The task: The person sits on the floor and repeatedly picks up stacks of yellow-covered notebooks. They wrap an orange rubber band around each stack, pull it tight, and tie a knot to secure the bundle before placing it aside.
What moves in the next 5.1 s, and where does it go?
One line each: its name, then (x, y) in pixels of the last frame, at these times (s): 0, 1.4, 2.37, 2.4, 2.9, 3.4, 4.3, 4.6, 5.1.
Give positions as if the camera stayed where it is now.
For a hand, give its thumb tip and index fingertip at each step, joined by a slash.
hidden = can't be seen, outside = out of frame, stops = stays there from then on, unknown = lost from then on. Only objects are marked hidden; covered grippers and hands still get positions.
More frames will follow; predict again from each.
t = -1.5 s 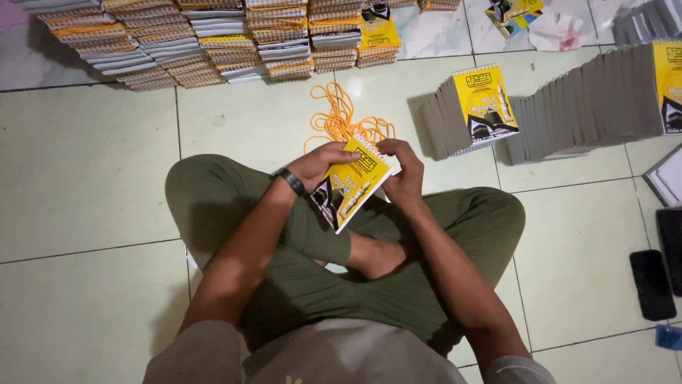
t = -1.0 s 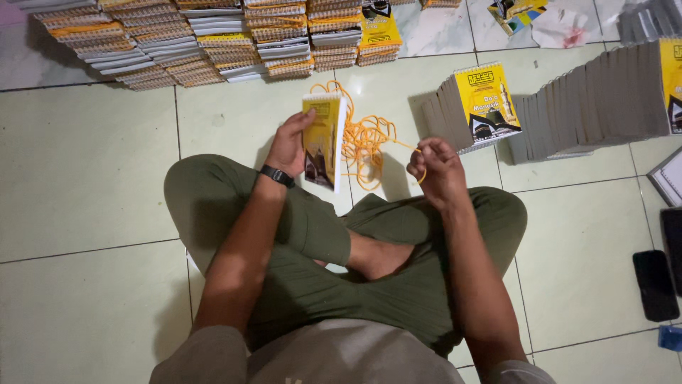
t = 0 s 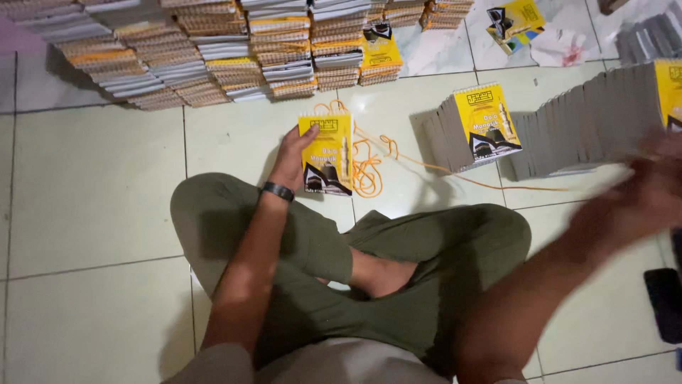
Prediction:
yellow spiral notebook: (326, 155) (338, 175) (342, 183) (342, 183) (342, 189) (342, 188) (329, 180) stops
orange cord: (469, 179) (386, 162) (413, 161) (413, 160) (407, 161) (368, 155) (384, 158) (367, 167) (347, 167)
left hand: (317, 128)/(322, 128) (339, 143)/(345, 140) (353, 157)/(357, 151) (352, 158)/(356, 151) (343, 133)/(361, 134) (302, 118)/(323, 125) (334, 138)/(342, 135) (349, 149)/(355, 147) (348, 149)/(354, 150)
right hand: (639, 169)/(648, 160) (390, 149)/(390, 151) (361, 158)/(377, 120) (360, 161)/(376, 122) (363, 166)/(366, 128) (361, 166)/(365, 137) (435, 129)/(431, 124) (386, 143)/(374, 139) (355, 157)/(349, 152)

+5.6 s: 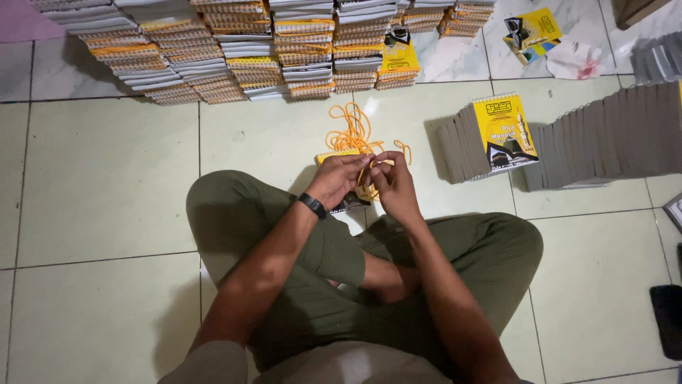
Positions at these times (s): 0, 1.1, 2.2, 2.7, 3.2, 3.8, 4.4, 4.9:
left hand: (369, 160)/(373, 156) (368, 153)/(367, 147) (375, 171)/(377, 166) (373, 179)/(376, 176) (373, 162)/(371, 155) (366, 170)/(368, 169) (372, 173)/(371, 170) (377, 169)/(379, 164)
right hand: (373, 169)/(374, 158) (374, 173)/(369, 169) (379, 165)/(378, 162) (373, 179)/(372, 162) (386, 161)/(391, 157) (374, 176)/(376, 174) (380, 162)/(378, 161) (383, 159)/(381, 159)

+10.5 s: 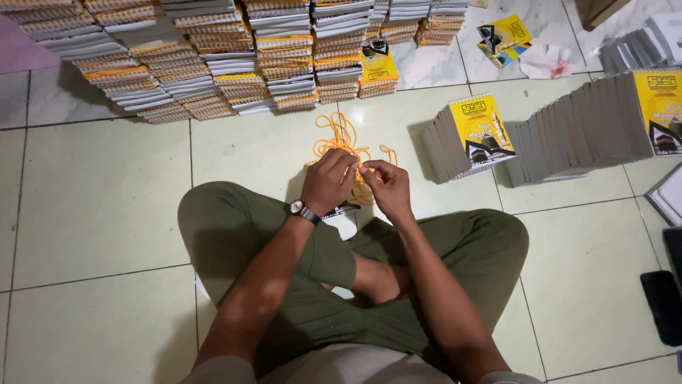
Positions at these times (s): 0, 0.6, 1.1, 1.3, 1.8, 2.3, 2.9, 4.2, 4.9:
yellow spiral notebook: (332, 191) (332, 191) (332, 191) (332, 191) (332, 191) (332, 191) (340, 189) (323, 172) (357, 297)
orange cord: (359, 176) (357, 179) (363, 180) (361, 183) (362, 184) (357, 173) (360, 207) (409, 162) (411, 241)
left hand: (356, 163)/(356, 164) (353, 163)/(354, 166) (359, 174)/(358, 173) (360, 182)/(357, 179) (361, 182)/(356, 184) (333, 164)/(339, 159) (327, 188)/(323, 165) (322, 159)/(318, 148) (351, 285)/(357, 274)
right hand: (361, 168)/(362, 166) (360, 173)/(358, 174) (366, 172)/(363, 177) (362, 173)/(362, 182) (365, 168)/(362, 177) (370, 153)/(365, 162) (376, 197)/(373, 195) (508, 169)/(507, 166) (403, 168)/(405, 166)

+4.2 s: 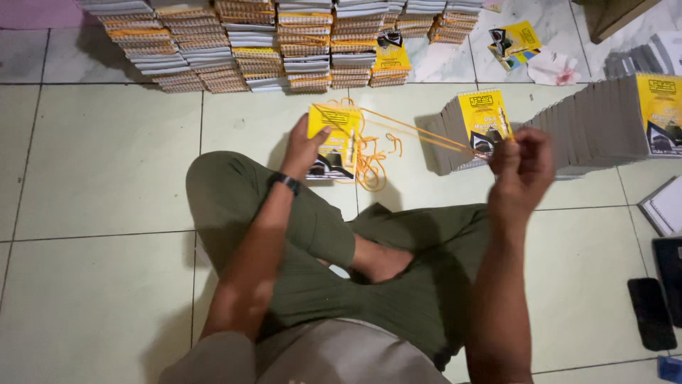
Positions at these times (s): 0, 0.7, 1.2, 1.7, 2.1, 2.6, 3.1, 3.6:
yellow spiral notebook: (332, 143) (360, 247) (356, 287) (352, 281) (341, 236) (330, 181) (358, 231) (339, 235)
orange cord: (418, 132) (412, 215) (370, 230) (375, 216) (360, 215) (369, 157) (376, 216) hidden
left hand: (332, 131)/(328, 121) (356, 236)/(361, 229) (368, 280)/(381, 266) (366, 269)/(381, 257) (361, 215)/(357, 199) (323, 160)/(328, 150) (373, 218)/(369, 220) (367, 221)/(352, 213)
right hand: (512, 142)/(511, 140) (410, 143)/(413, 142) (334, 175)/(341, 176) (362, 143)/(369, 138) (343, 192)/(344, 186) (425, 151)/(424, 143) (363, 194)/(362, 189) (360, 202)/(355, 200)

